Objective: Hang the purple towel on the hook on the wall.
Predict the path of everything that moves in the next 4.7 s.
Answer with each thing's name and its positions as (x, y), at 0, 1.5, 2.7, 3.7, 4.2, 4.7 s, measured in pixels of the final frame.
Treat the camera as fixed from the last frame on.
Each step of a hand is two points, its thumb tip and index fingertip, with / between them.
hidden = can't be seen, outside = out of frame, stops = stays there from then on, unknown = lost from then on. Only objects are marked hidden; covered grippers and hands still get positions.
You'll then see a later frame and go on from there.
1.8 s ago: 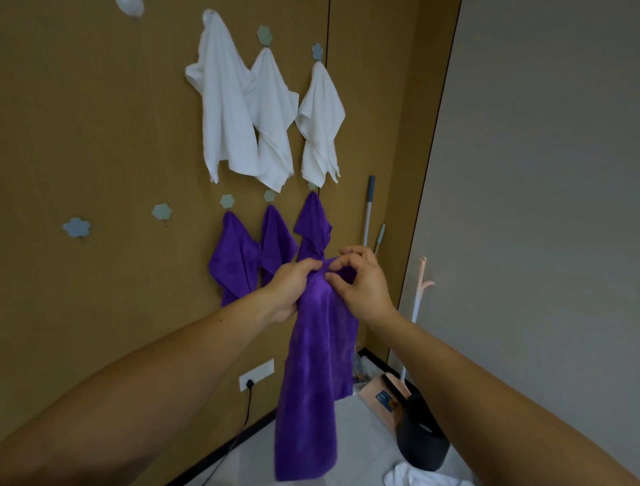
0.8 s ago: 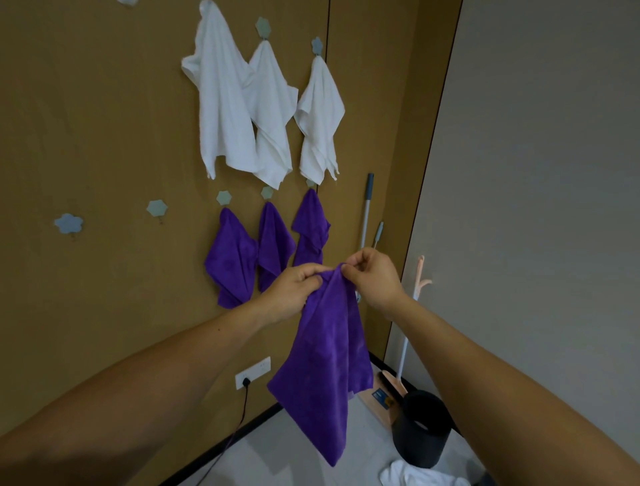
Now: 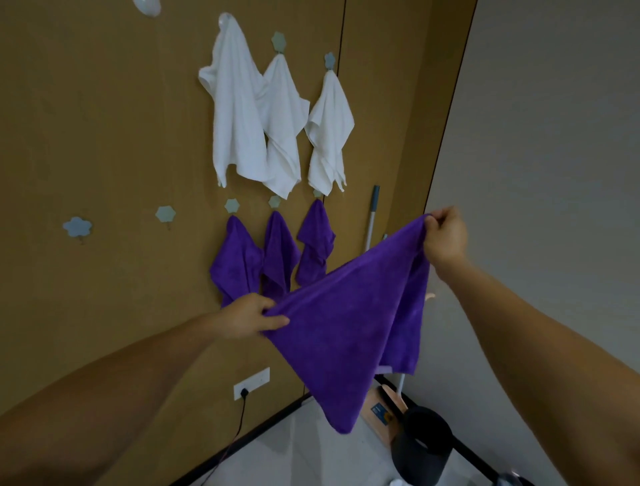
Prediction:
purple towel: (355, 321) (309, 367) (254, 328) (225, 307) (196, 290) (171, 271)
left hand: (289, 321)/(275, 329) (325, 272)/(323, 253) (187, 243)/(209, 256) (211, 238)/(208, 249) (174, 234)/(169, 242) (157, 221)/(154, 218)
right hand: (434, 218)/(431, 217) (330, 254)/(331, 259) (314, 239)/(326, 243) (274, 246)/(258, 238) (198, 236)/(199, 239) (181, 219)/(188, 226)

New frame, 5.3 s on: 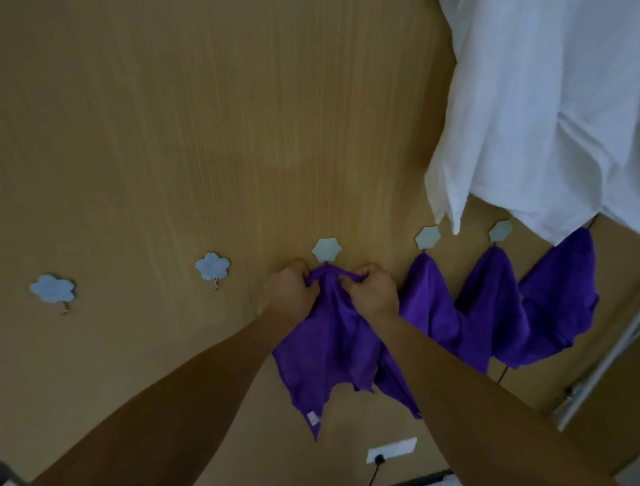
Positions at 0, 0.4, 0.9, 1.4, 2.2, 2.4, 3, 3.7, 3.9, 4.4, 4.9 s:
purple towel: (328, 339) (327, 344) (330, 355) (327, 349) (324, 365) stops
left hand: (314, 280)/(307, 283) (307, 308)/(298, 281) (325, 311)/(327, 287) (318, 314)/(309, 293) outside/(440, 477) outside unknown
right hand: (338, 276)/(352, 278) (347, 290)/(352, 280) (339, 300)/(333, 286) (338, 323)/(348, 307) outside outside unknown

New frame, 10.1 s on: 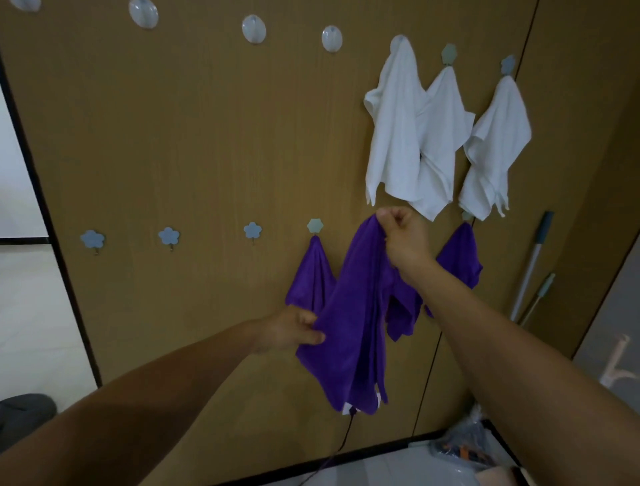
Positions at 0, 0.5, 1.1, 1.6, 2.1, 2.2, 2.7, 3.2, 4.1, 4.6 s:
purple towel: (352, 321) (325, 322) (334, 319) (338, 328) (346, 320) (348, 320) (316, 352) (338, 347) (335, 344) (318, 326)
left hand: (327, 337)/(322, 343) (254, 260)/(245, 258) (249, 264)/(247, 260) (255, 260)/(253, 260) (273, 269)/(269, 267) (276, 264)/(275, 263) (353, 254)/(351, 247) (335, 283)/(330, 282) (272, 262)/(296, 263) (240, 266)/(264, 265)
right hand: (381, 209)/(375, 220) (424, 244)/(423, 255) (424, 249)/(421, 257) (429, 249)/(426, 256) (445, 248)/(442, 253) (450, 247)/(446, 252) (374, 246)/(366, 259) (351, 233)/(349, 247) (383, 282)/(382, 264) (352, 260)/(348, 264)

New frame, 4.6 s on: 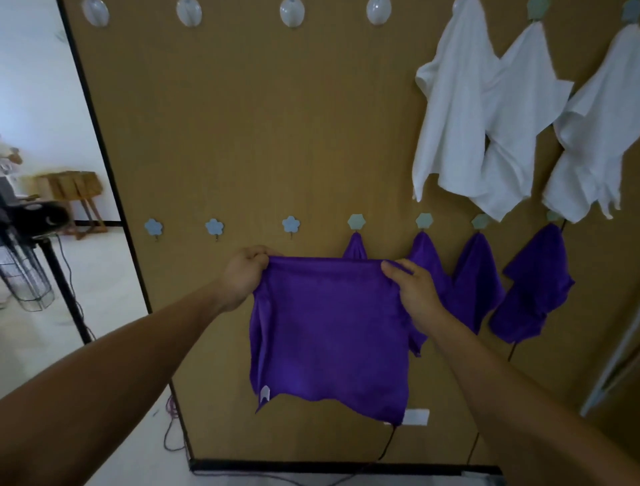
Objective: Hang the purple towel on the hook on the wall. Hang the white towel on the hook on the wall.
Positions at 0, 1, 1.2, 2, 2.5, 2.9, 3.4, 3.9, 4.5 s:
purple towel: (333, 336) (283, 287) (290, 283) (292, 296) (288, 291) (300, 303) (290, 290) stops
left hand: (260, 263)/(283, 263) (273, 231)/(269, 234) (276, 230)/(274, 231) (282, 263)/(273, 269) (274, 258)/(275, 254) (277, 274)/(283, 272) (274, 287)/(272, 267) (361, 434)/(370, 424) outside
right hand: (380, 264)/(377, 269) (294, 233)/(301, 239) (298, 228)/(308, 235) (300, 250)/(316, 239) (293, 256)/(307, 249) (299, 269)/(302, 263) (303, 309)/(317, 297) (426, 465)/(452, 464) outside

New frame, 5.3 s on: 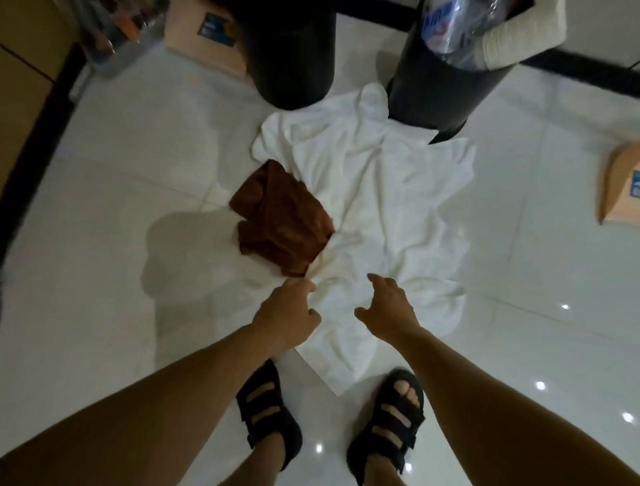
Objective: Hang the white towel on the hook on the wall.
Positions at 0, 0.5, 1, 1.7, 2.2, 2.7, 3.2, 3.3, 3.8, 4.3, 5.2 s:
white towel: (350, 296) (344, 286) (319, 141) hidden hidden hidden hidden hidden hidden hidden hidden
right hand: (358, 309)/(370, 275) (343, 296)/(347, 302) unknown

